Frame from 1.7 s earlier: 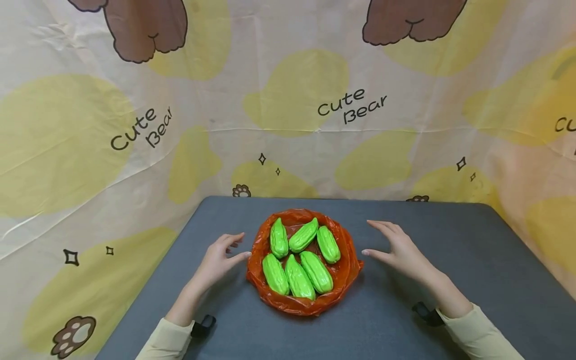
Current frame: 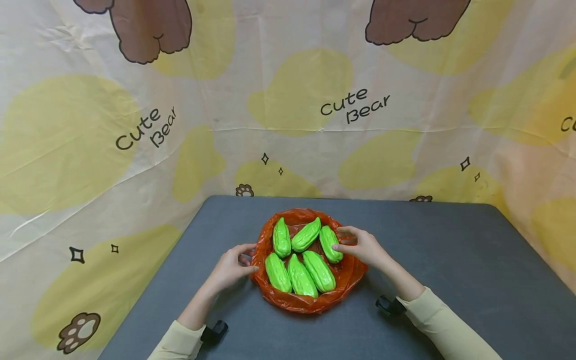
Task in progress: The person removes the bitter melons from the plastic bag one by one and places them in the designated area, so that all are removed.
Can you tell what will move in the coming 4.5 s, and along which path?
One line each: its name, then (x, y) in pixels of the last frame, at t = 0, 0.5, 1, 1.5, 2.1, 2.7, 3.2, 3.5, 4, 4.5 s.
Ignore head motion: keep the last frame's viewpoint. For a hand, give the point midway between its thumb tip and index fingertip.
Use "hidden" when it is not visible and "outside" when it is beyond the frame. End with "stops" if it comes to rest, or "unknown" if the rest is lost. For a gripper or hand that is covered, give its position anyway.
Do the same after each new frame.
green bitter melon: (330, 244) (330, 244) (331, 244) (331, 243) (332, 243) (332, 236) (338, 234) (342, 231) (353, 229) (367, 229)
right hand: (333, 239) (330, 240) (328, 242) (328, 242) (329, 239) (330, 234) (337, 231) (341, 229) (352, 227) (367, 227)

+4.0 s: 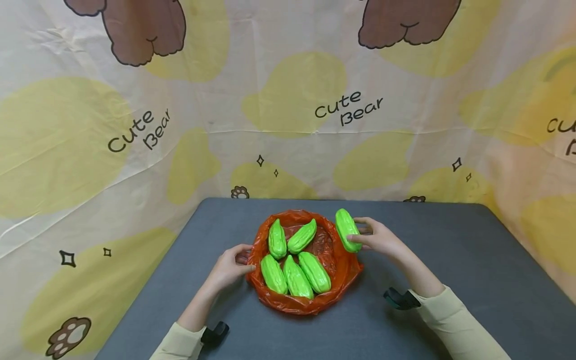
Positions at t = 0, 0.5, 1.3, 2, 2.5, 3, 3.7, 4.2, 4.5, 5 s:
green bitter melon: (347, 230) (362, 230) (381, 229) (386, 232) (387, 235) (383, 236) stops
right hand: (347, 228) (361, 227) (381, 227) (387, 230) (388, 234) (385, 236) stops

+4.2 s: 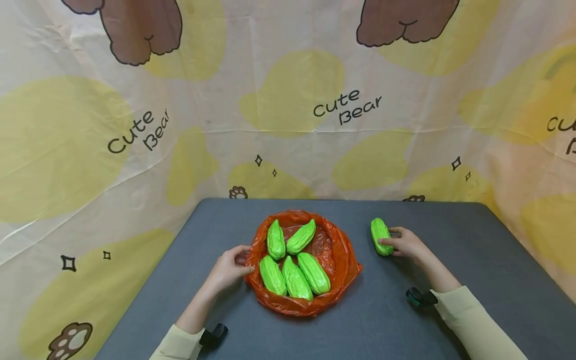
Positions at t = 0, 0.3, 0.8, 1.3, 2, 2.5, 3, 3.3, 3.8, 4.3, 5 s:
right hand: (382, 236) (382, 236) (382, 235) (390, 230) (394, 223) (384, 223) (366, 228) (354, 233) (336, 241) (324, 246) (312, 254)

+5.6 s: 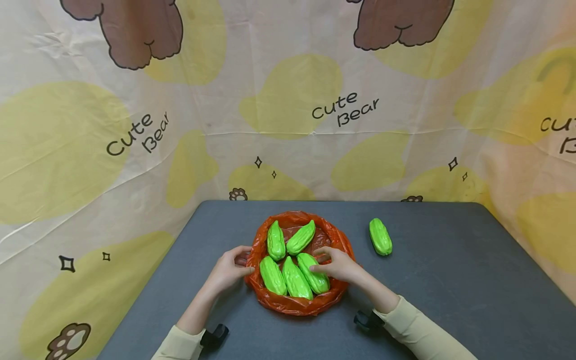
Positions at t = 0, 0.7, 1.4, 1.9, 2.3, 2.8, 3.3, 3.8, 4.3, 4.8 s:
green bitter melon: (313, 273) (312, 274) (312, 273) (314, 270) (317, 266) (325, 257) (337, 248) (352, 242) (369, 237) (383, 233)
right hand: (308, 261) (307, 265) (307, 265) (309, 261) (312, 255) (321, 247) (334, 238) (349, 232) (366, 227) (382, 222)

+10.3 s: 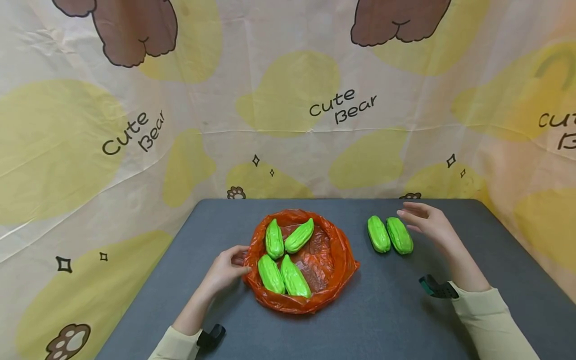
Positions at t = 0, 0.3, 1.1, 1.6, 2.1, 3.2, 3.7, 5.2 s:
right hand: (399, 207) (383, 208) (353, 216) (339, 223) (322, 234) (294, 262) (289, 271) (296, 259)

